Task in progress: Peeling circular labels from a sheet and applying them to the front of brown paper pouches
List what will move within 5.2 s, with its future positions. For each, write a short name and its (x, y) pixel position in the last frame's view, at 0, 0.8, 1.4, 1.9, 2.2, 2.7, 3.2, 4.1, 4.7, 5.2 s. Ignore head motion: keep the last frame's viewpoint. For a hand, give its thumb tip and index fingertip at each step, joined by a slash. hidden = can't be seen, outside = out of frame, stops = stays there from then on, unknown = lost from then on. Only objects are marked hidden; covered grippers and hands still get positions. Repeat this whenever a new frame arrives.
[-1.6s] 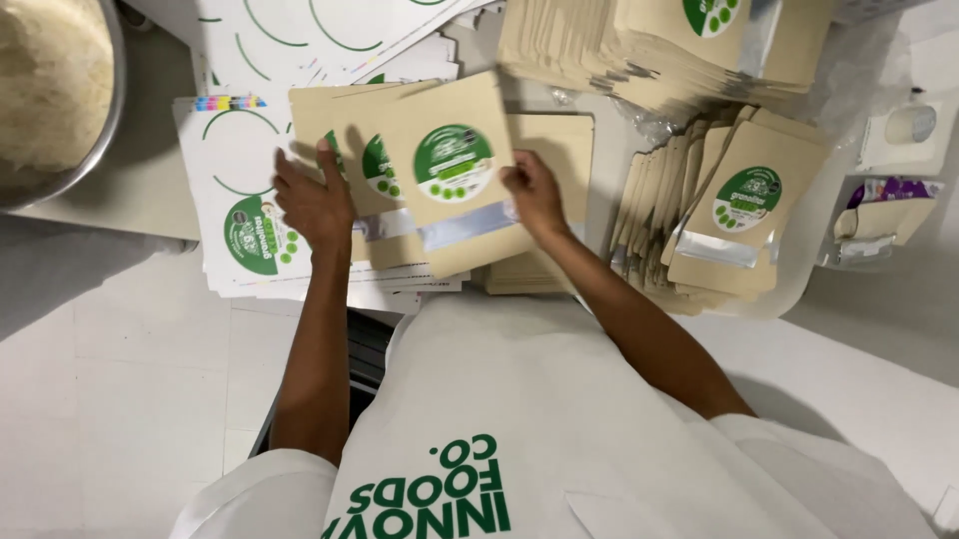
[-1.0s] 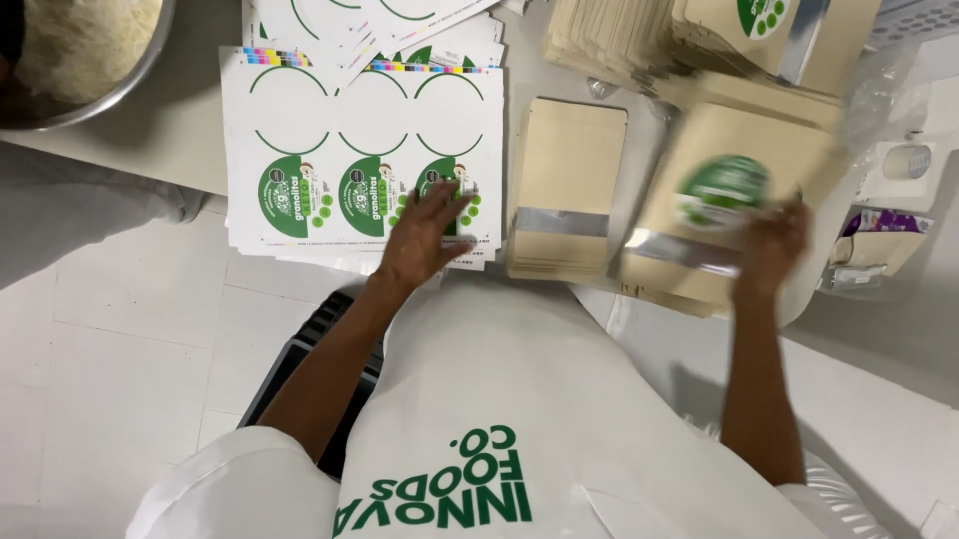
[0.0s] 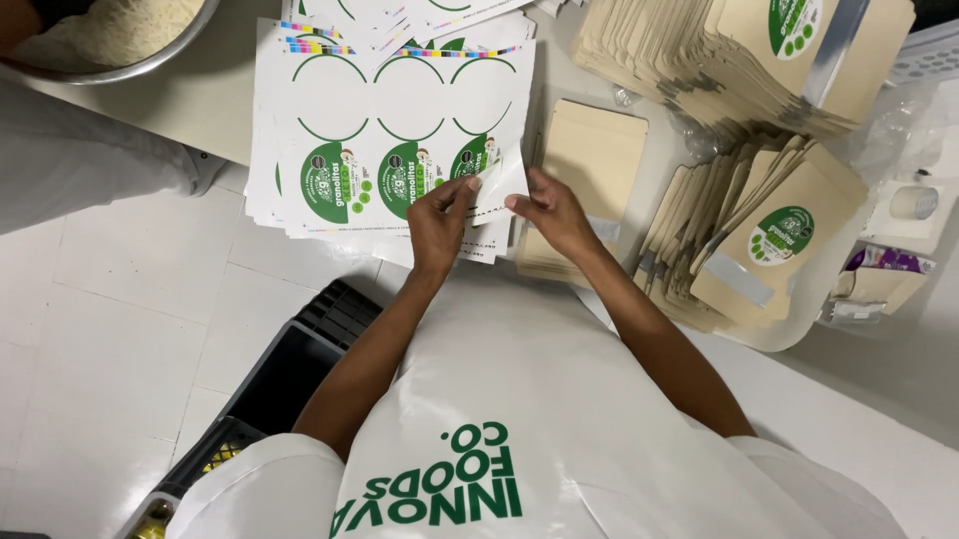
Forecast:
white label sheet: (402, 142) (472, 145) (496, 130) (490, 131) (502, 119) (474, 12) outside stops
round green label: (475, 160) (591, 375) (603, 365) stops
round green label: (408, 180) (408, 180) (429, 149) (499, 324) (499, 324) (499, 324) (499, 324) (499, 324) (499, 324) (624, 227)
round green label: (336, 183) (336, 183) (336, 183) (336, 183) (432, 203) (301, 115) (536, 189) (611, 160) (761, 199) (762, 201)
brown paper pouch: (587, 172) (587, 172) (587, 172) (587, 172) (587, 172) (587, 172) (587, 172) (587, 172) (793, 195) (772, 211)
left hand: (475, 183)/(480, 176) (561, 352)/(577, 330) (392, 158)/(399, 168) (464, 240)/(445, 214) (446, 223)/(442, 213) (291, 126)/(300, 118) (537, 183)/(495, 147) (569, 119)/(578, 94) (576, 91)/(566, 79) (575, 136)/(569, 158)
right hand: (503, 201)/(515, 171) (527, 204)/(527, 196) (549, 197)/(545, 188) (490, 228)/(490, 212) (471, 218)/(466, 195) (508, 46)/(512, 43) (550, 176)/(553, 185) (583, 203)/(584, 166) (782, 235)/(811, 217) (629, 217)/(621, 223)

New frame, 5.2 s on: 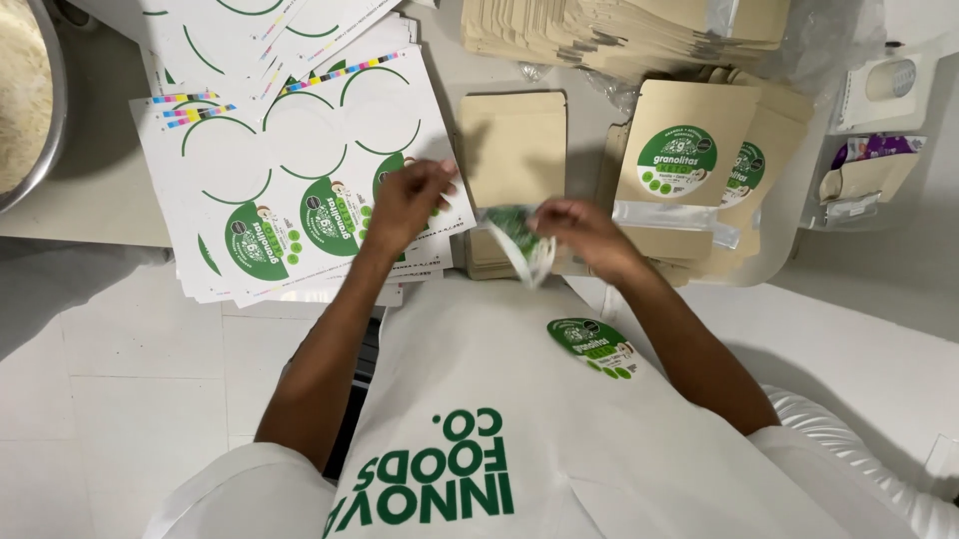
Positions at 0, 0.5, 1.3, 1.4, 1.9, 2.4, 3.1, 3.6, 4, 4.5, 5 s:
white label sheet: (315, 177) (315, 177) (315, 177) (315, 177) (315, 177) (315, 177) (315, 177) (315, 177) (319, 176) (366, 191) (431, 176)
round green label: (593, 347) (593, 347) (593, 347) (593, 347) (593, 347) (623, 243) (508, 169) (530, 167) (711, 187) stops
round green label: (520, 243) (516, 164) (572, 169) (649, 153) (724, 175) (724, 175) (724, 175) (724, 175) hidden hidden hidden
brown paper pouch: (515, 177) (515, 177) (574, 172) (656, 164) (729, 178) (726, 172) (726, 172) (726, 172) hidden hidden hidden
brown paper pouch: hidden hidden (535, 171) (535, 171) (535, 171) (535, 171) (535, 171) (534, 173) (713, 186) stops
round green label: (390, 177) (390, 177) (390, 177) (390, 177) (390, 177) (390, 177) (390, 177) (390, 177) (390, 177) (436, 213) (480, 290)
left hand: (449, 159)/(456, 178) (494, 157)/(480, 155) (488, 115)/(478, 99) (486, 123)/(472, 97) (516, 193)/(513, 178) (513, 176)/(513, 183) (478, 145)/(474, 113) (497, 118)/(492, 107) (456, 233)/(450, 195) (452, 252)/(448, 237) (421, 266)/(422, 282)
right hand: (527, 227)/(525, 232) (534, 151)/(544, 154) (626, 182)/(627, 186) (691, 183)/(699, 183) (741, 212)/(749, 205) (636, 228)/(630, 234) (529, 148)/(543, 141) (570, 190)/(590, 170) (737, 197)/(769, 190) (463, 247)/(452, 222) (534, 215)/(528, 210)

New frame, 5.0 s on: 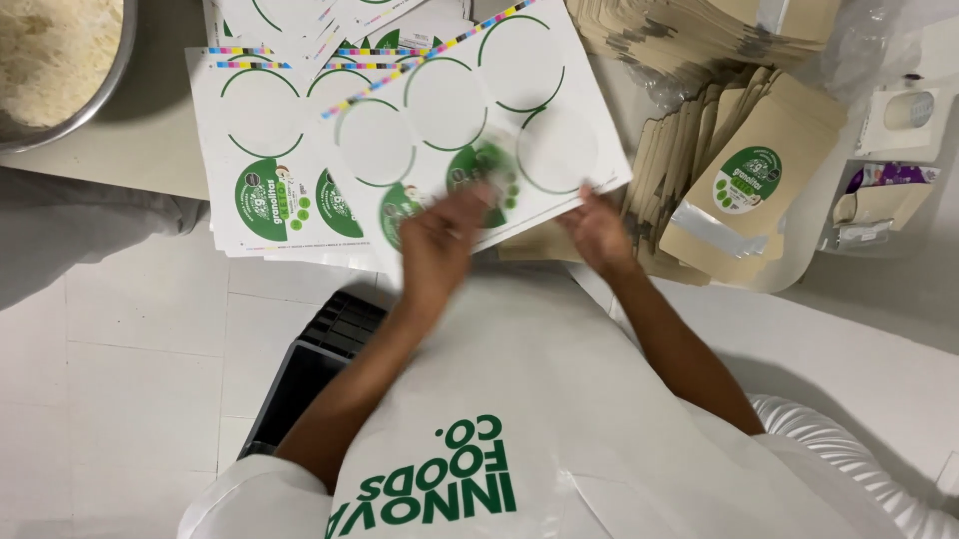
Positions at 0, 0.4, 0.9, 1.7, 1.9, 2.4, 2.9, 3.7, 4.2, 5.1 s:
white label sheet: (472, 150) (490, 156) (500, 155) (478, 156) (468, 155) (489, 155) (485, 121) (426, 22) (347, 3) (347, 3)
round green label: (544, 277) (570, 321) stops
round green label: (482, 180) (485, 197) (480, 195) (454, 190) (450, 187) (436, 187) (391, 353) (465, 323) stops
round green label: (402, 214) (402, 214) (402, 214) (402, 214) (402, 214) (402, 214) (402, 214) (188, 114) (488, 149) (565, 134)
left hand: (479, 211)/(482, 225) (518, 224)/(513, 199) (498, 222)/(501, 206) (478, 222)/(475, 206) (484, 225)/(477, 200) (423, 199)/(432, 192) (437, 320)/(443, 297) (188, 125)/(225, 131) (476, 198)/(437, 129) (515, 104)/(518, 79)
right hand: (581, 184)/(573, 182) (520, 209)/(520, 187) (520, 224)/(516, 204) (486, 211)/(477, 200) (489, 210)/(478, 199) (490, 212)/(478, 189) (477, 211)/(474, 191) (451, 49)/(459, 50) (514, 150)/(518, 154) (564, 154)/(562, 119)

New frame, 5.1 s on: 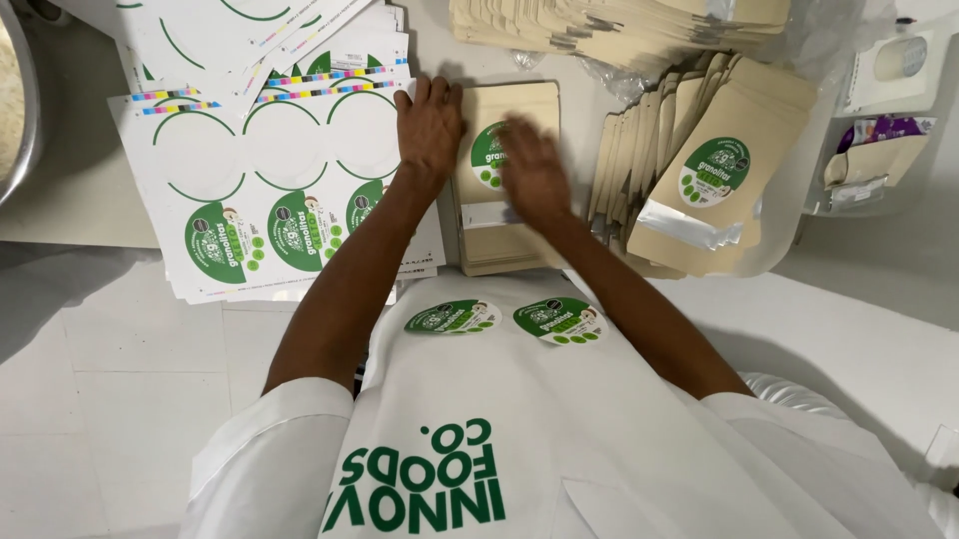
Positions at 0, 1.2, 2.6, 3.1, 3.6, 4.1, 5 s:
round green label: (557, 320) (557, 320) (557, 320) (555, 329) (514, 162) (495, 153) (700, 180)
round green label: (451, 317) (457, 324) (535, 153) (675, 141) stops
round green label: (498, 156) (701, 141) (701, 141) hidden hidden hidden hidden
brown paper pouch: hidden (503, 171) (535, 160) (670, 150) stops
brown paper pouch: hidden hidden hidden (506, 170) (506, 170) (506, 170) (713, 182)
left hand: (452, 117)/(452, 91) (393, 163)/(389, 158) (469, 103)/(460, 92) (477, 167)/(476, 152) (487, 149)/(479, 163) (463, 116)/(456, 84) (426, 216)/(384, 170)
right hand: (506, 170)/(500, 132) (462, 296)/(465, 297) (590, 181)/(596, 176) (564, 298)/(565, 301) (532, 144)/(540, 148) (503, 162)/(496, 133) (700, 173)/(718, 162)

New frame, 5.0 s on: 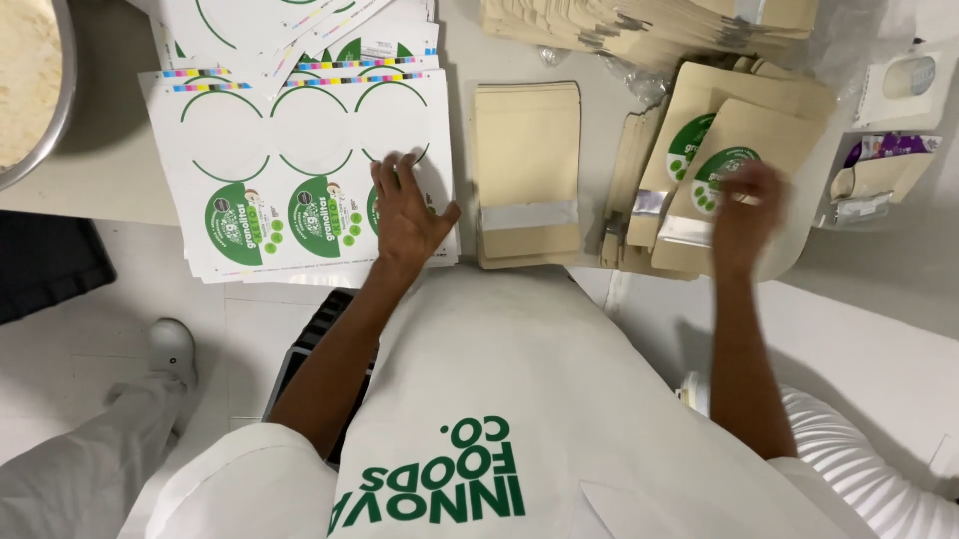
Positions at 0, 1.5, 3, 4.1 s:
white label sheet: (312, 174) (400, 191) (410, 161) (440, 57)
round green label: (324, 216) (324, 216) (454, 342) (468, 312)
left hand: (451, 209)/(412, 162) (485, 309)/(474, 265) (395, 369)/(405, 337) (358, 206)/(347, 166)
right hand: (720, 179)/(740, 169) (495, 197)/(492, 206) (435, 230)/(440, 212) (367, 188)/(356, 163)

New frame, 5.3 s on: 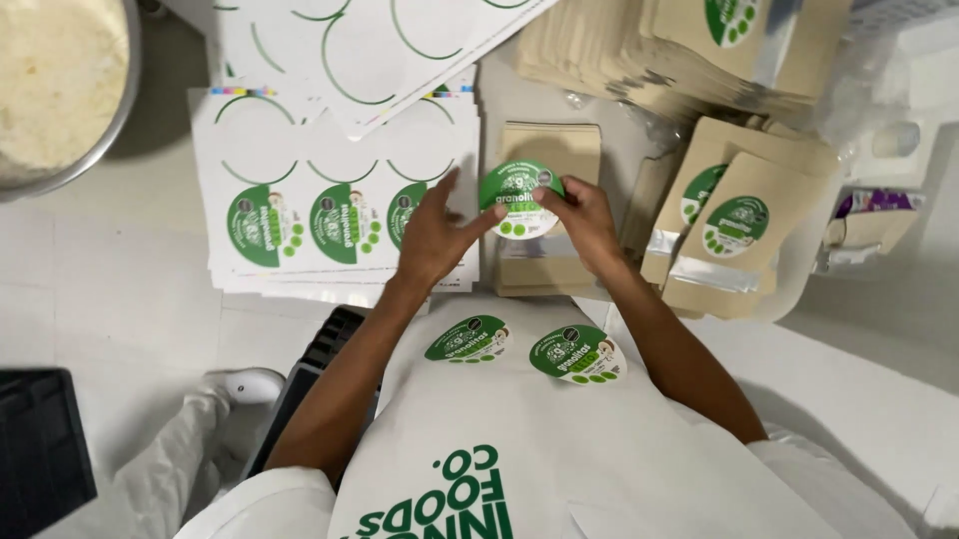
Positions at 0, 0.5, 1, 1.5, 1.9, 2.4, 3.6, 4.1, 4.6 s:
round green label: (577, 353) (577, 353) (577, 353) (577, 353) (577, 353) (577, 353) (577, 353) (577, 353) (622, 287)
round green label: (468, 340) (468, 340) (468, 340) (468, 340) (468, 340) (468, 340) (546, 190) (729, 197) (761, 210)
round green label: (521, 199) (557, 190) (566, 186) (713, 180) (693, 176) (752, 211) (752, 211) hidden hidden
brown paper pouch: (548, 210) (548, 210) (548, 210) (712, 193) (694, 190) (754, 224) (754, 224) hidden hidden
brown paper pouch: hidden hidden hidden (568, 197) (568, 197) (568, 197) (568, 197) (740, 205) (765, 219)
left hand: (507, 211)/(462, 172) (535, 183)/(522, 179) (518, 151)/(525, 132) (497, 122)/(488, 111) (486, 163)/(479, 156) (519, 173)/(509, 162) (511, 147)/(516, 120) (535, 128)/(523, 110) (544, 170)/(538, 183)
right hand: (530, 188)/(535, 197) (570, 187)/(580, 191) (550, 244)/(557, 205) (721, 213)/(765, 191) (719, 230)/(732, 206) (572, 271)/(572, 272) (546, 237)/(538, 202) (769, 239)/(782, 227) (656, 263)/(651, 268)

